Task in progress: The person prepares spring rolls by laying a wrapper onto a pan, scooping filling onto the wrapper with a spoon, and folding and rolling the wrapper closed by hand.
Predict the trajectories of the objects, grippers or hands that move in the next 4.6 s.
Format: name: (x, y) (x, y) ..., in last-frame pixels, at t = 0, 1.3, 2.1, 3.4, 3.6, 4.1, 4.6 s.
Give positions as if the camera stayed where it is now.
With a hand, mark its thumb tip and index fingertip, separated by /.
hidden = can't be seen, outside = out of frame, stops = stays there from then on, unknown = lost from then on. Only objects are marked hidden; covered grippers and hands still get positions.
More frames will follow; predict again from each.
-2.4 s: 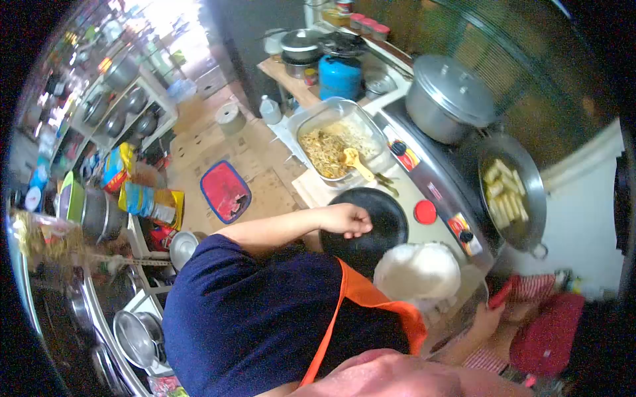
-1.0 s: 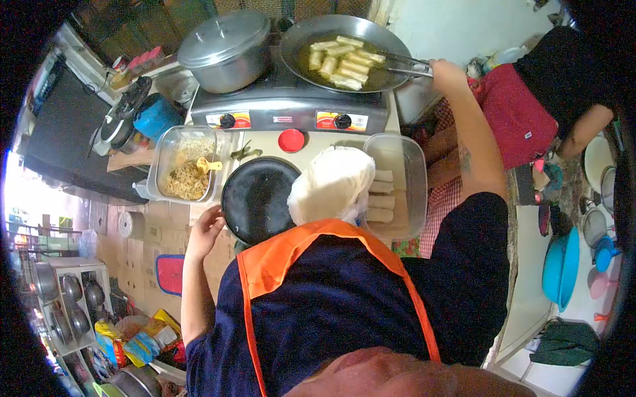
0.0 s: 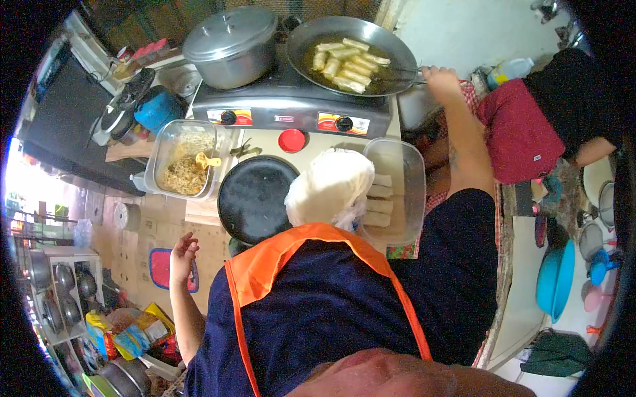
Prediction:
metal tongs with red handles: (401, 74) (403, 79) (395, 78) (396, 63) (397, 64) (418, 82) (399, 83)
right hand: (432, 79)/(429, 72) (424, 81)/(426, 89) (410, 82)/(416, 90) (420, 64)/(414, 60) (423, 65)/(416, 61) (437, 89)/(438, 89) (418, 87)/(421, 91)

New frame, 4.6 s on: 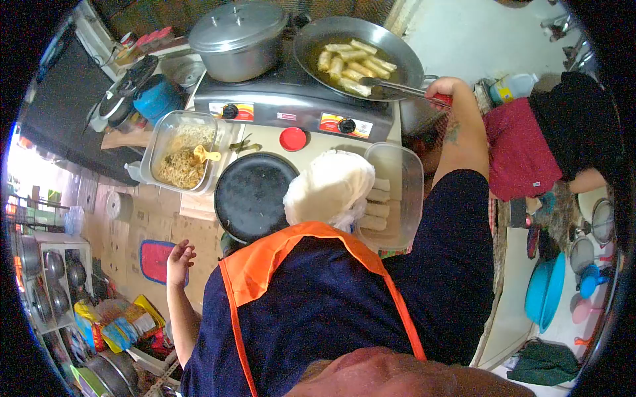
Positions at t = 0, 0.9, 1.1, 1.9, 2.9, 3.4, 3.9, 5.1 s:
metal tongs with red handles: (405, 89) (409, 75) (408, 77) (404, 85) (416, 79) (409, 80) stops
right hand: (424, 95)/(427, 99) (444, 79)/(435, 74) (438, 84)/(431, 78) (435, 90)/(429, 81) (443, 84)/(439, 80) (441, 86)/(433, 77) (442, 97)/(431, 86) (436, 92)/(435, 89)

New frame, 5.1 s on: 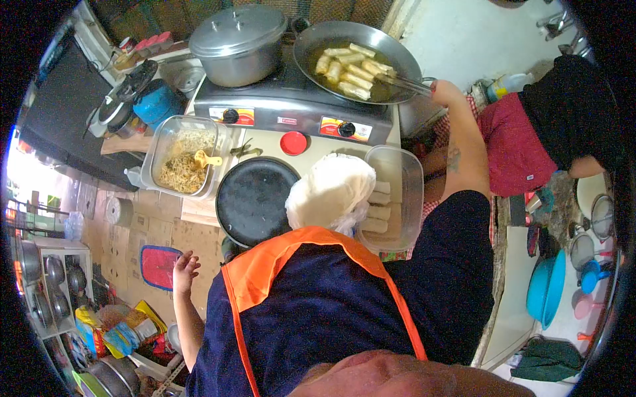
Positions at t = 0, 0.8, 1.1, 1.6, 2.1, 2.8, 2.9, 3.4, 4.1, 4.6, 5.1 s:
metal tongs with red handles: (409, 85) (402, 78) (407, 69) (409, 67) (403, 70) (399, 69) (400, 68) (411, 69) (401, 68) (409, 77) (406, 64)
left hand: (193, 258)/(192, 252) (194, 254)/(193, 248) (194, 255)/(192, 249) (195, 257)/(193, 251) (191, 265)/(190, 259) (190, 266)/(189, 261) (190, 265)/(188, 260) (194, 261)/(192, 255) (196, 278)/(194, 274) (205, 296)/(200, 291) (208, 292)/(202, 287)
right hand: (435, 94)/(433, 91) (422, 87)/(424, 83) (432, 80)/(433, 76) (430, 73)/(429, 71) (425, 78)/(425, 76) (419, 75)/(421, 74) (422, 74)/(421, 71) (437, 76)/(436, 72) (425, 70)/(423, 69) (431, 81)/(430, 84) (429, 75)/(432, 79)

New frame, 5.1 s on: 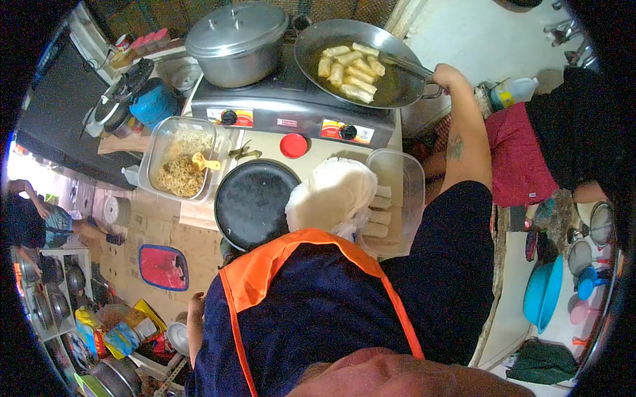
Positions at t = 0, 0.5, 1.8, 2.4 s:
metal tongs with red handles: (411, 67) (419, 71) (405, 88) (423, 94)
left hand: (207, 294)/(201, 289) (212, 297)/(205, 291) (225, 293)/(218, 290) (241, 313)/(240, 313)
right hand: (435, 79)/(438, 84) (439, 83)/(439, 83) (425, 85)/(423, 76) (437, 98)/(436, 86)

